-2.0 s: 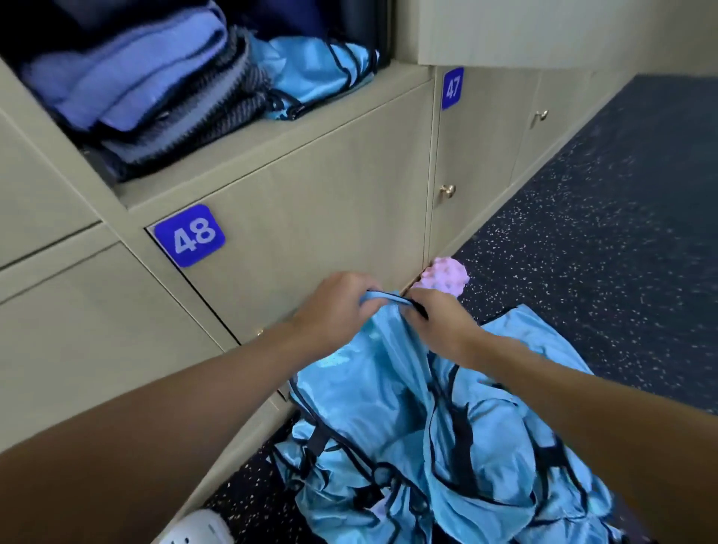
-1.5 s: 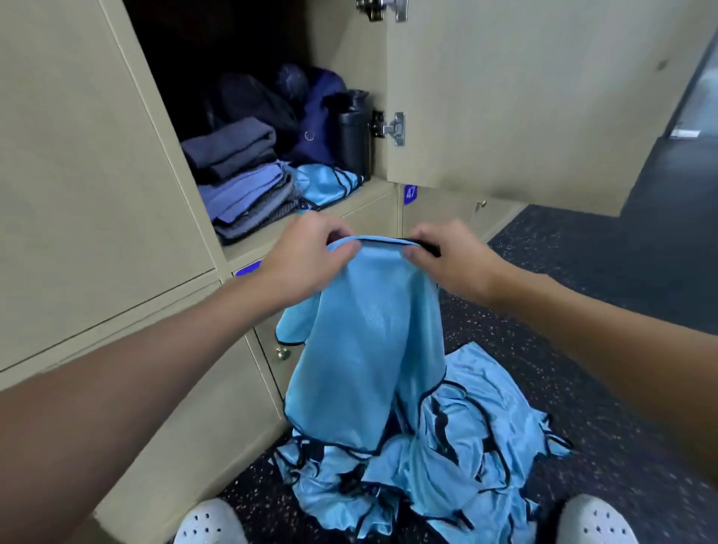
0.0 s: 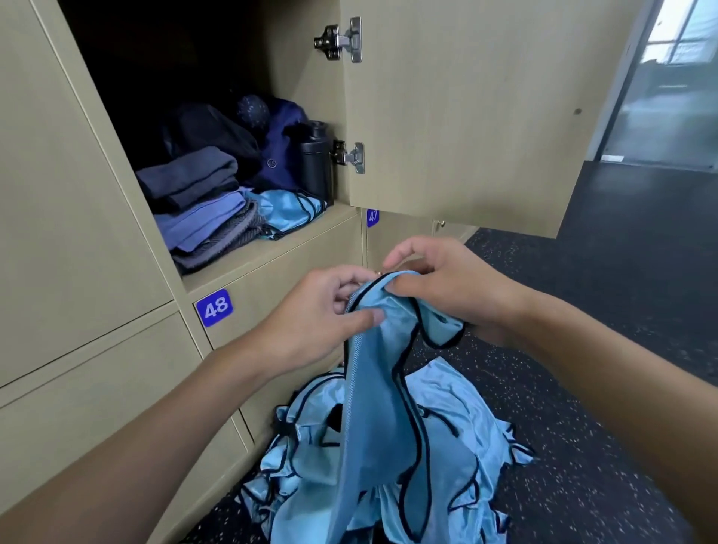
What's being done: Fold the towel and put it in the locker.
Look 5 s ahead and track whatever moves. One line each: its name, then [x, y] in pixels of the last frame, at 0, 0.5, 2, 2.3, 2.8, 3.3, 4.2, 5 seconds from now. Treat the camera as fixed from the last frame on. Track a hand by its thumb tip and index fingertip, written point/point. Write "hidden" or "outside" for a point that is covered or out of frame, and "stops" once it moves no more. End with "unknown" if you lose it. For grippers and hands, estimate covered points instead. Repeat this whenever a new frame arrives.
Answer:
light blue sports bib with black trim: [381, 398] [338, 378] [373, 384] [368, 379] [363, 383] [347, 381] [322, 365] [339, 392]
left hand: [377, 317]/[384, 289] [331, 257]/[346, 263] [353, 269]/[344, 269] [338, 249]/[333, 249] [355, 260]/[352, 239] [359, 254]/[353, 244] [241, 198]/[244, 221] [280, 262]/[284, 273]
right hand: [385, 282]/[379, 272] [377, 303]/[367, 259] [379, 268]/[385, 282] [377, 279]/[378, 275] [382, 249]/[396, 274] [361, 272]/[375, 288] [351, 317]/[362, 330] [377, 301]/[374, 304]

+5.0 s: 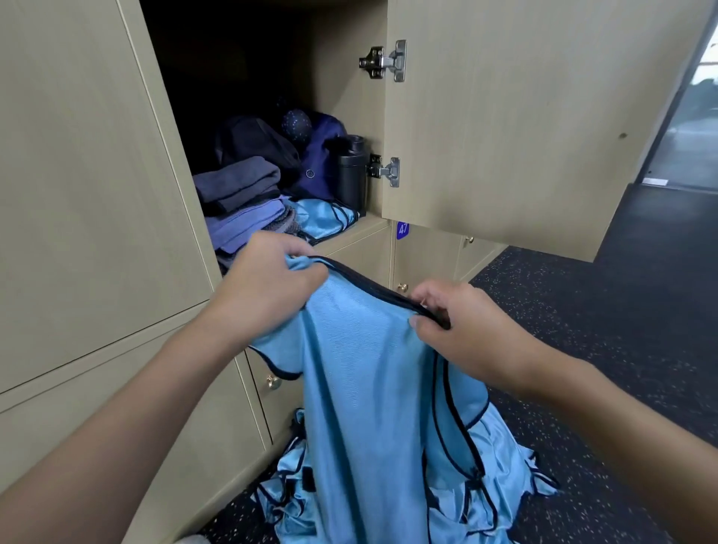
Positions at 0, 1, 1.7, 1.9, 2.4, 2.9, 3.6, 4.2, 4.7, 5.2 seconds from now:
light blue sports bib with black trim: [368, 398] [351, 408] [351, 403] [358, 403] [360, 405] [363, 402] [387, 397] [404, 390] [404, 389] [426, 325]
left hand: [319, 269]/[322, 280] [393, 324]/[395, 287] [374, 299]/[369, 309] [395, 290]/[386, 293] [391, 300]/[401, 300] [380, 286]/[395, 291] [377, 264]/[374, 241] [400, 269]/[394, 264] [393, 269]/[399, 260] [392, 176]/[393, 171]
right hand: [410, 313]/[407, 316] [409, 303]/[409, 314] [432, 279]/[410, 287] [435, 284]/[415, 284] [428, 300]/[422, 290] [423, 296]/[438, 302] [410, 299]/[408, 302] [427, 267]/[421, 281] [423, 273]/[420, 285] [446, 170]/[453, 193]

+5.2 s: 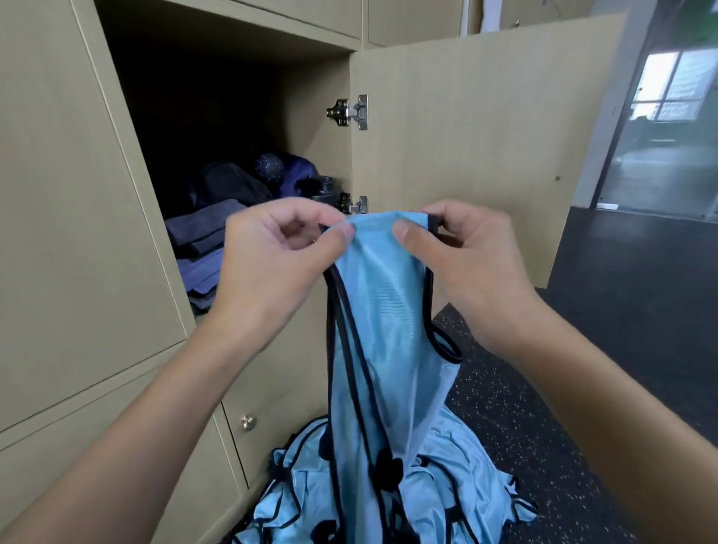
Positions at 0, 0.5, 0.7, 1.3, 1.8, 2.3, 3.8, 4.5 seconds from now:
light blue sports bib with black trim: [384, 365] [405, 366] [396, 367] [402, 398] [385, 406] [355, 386] [363, 396] [359, 390]
left hand: [349, 231]/[347, 228] [368, 261]/[341, 220] [348, 245]/[316, 220] [371, 326]/[323, 259] [367, 329]/[360, 286] [346, 283]/[340, 276] [313, 295]/[263, 263] [315, 316]/[312, 289]
right hand: [395, 225]/[404, 243] [414, 219]/[419, 224] [399, 278]/[416, 224] [409, 289]/[430, 222] [389, 314]/[408, 234] [366, 353]/[394, 264] [417, 288]/[430, 253] [415, 327]/[415, 298]

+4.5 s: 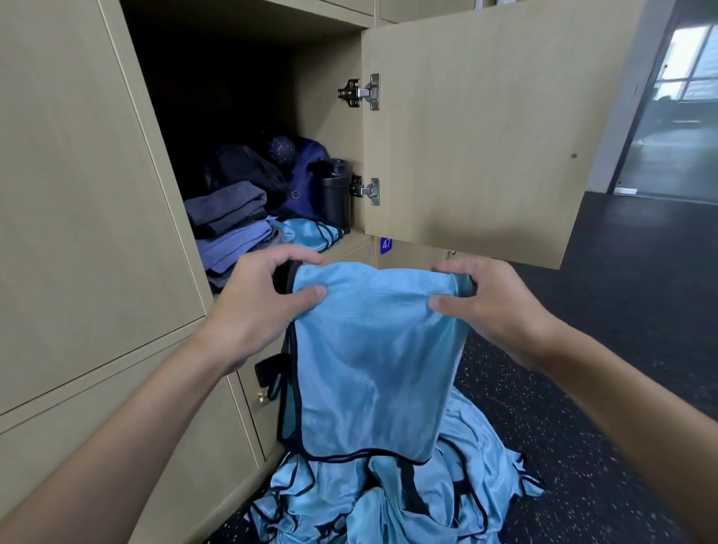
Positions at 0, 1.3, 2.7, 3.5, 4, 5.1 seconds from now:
light blue sports bib with black trim: [372, 359] [399, 425] [390, 332] [403, 315] [388, 330] [324, 229]
left hand: [330, 288]/[327, 261] [406, 312]/[394, 314] [399, 318]/[364, 251] [395, 311]/[326, 199] [369, 326]/[361, 261] [316, 224]/[296, 202]
right hand: [427, 299]/[428, 272] [399, 295]/[382, 308] [396, 311]/[389, 301] [409, 286]/[428, 214] [389, 358]/[393, 271] [331, 228]/[339, 208]

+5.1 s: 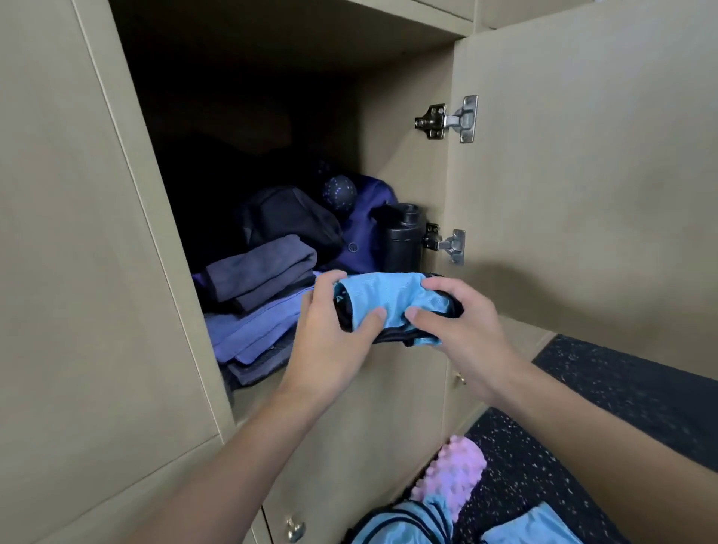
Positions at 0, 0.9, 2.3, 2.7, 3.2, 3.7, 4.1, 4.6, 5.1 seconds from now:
light blue sports bib with black trim: [390, 305] [351, 293] [354, 292] [358, 287] stops
left hand: [383, 309]/[356, 274] [338, 303]/[337, 268] [328, 296]/[331, 266] [384, 353]/[383, 337] outside outside outside outside outside
right hand: [404, 312]/[417, 284] [359, 287]/[361, 274] [358, 300]/[370, 277] [394, 356]/[398, 342] outside outside outside outside outside

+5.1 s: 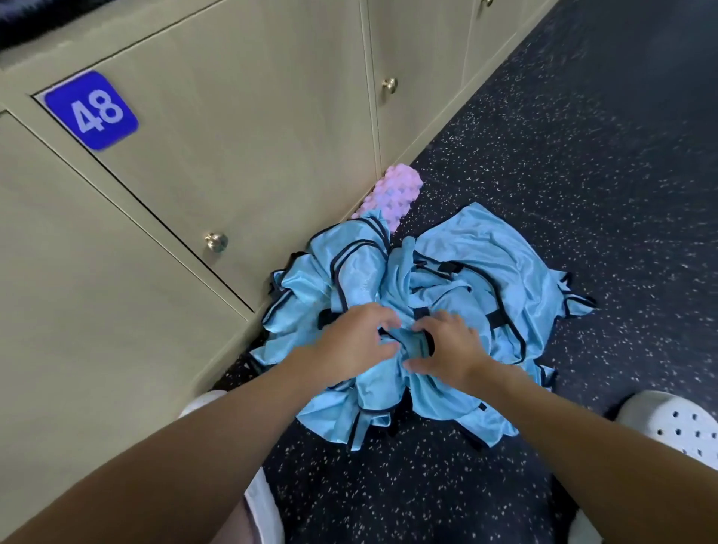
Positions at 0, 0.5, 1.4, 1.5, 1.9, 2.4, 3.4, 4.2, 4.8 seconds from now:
light blue sports bib with black straps: [432, 342] [445, 345] [486, 74] [426, 80] [303, 41] [419, 50] [446, 68] [445, 16] [502, 22]
left hand: [397, 340]/[398, 323] [410, 323]/[409, 325] outside outside outside outside outside unknown
right hand: [403, 359]/[411, 324] [450, 294]/[460, 305] unknown

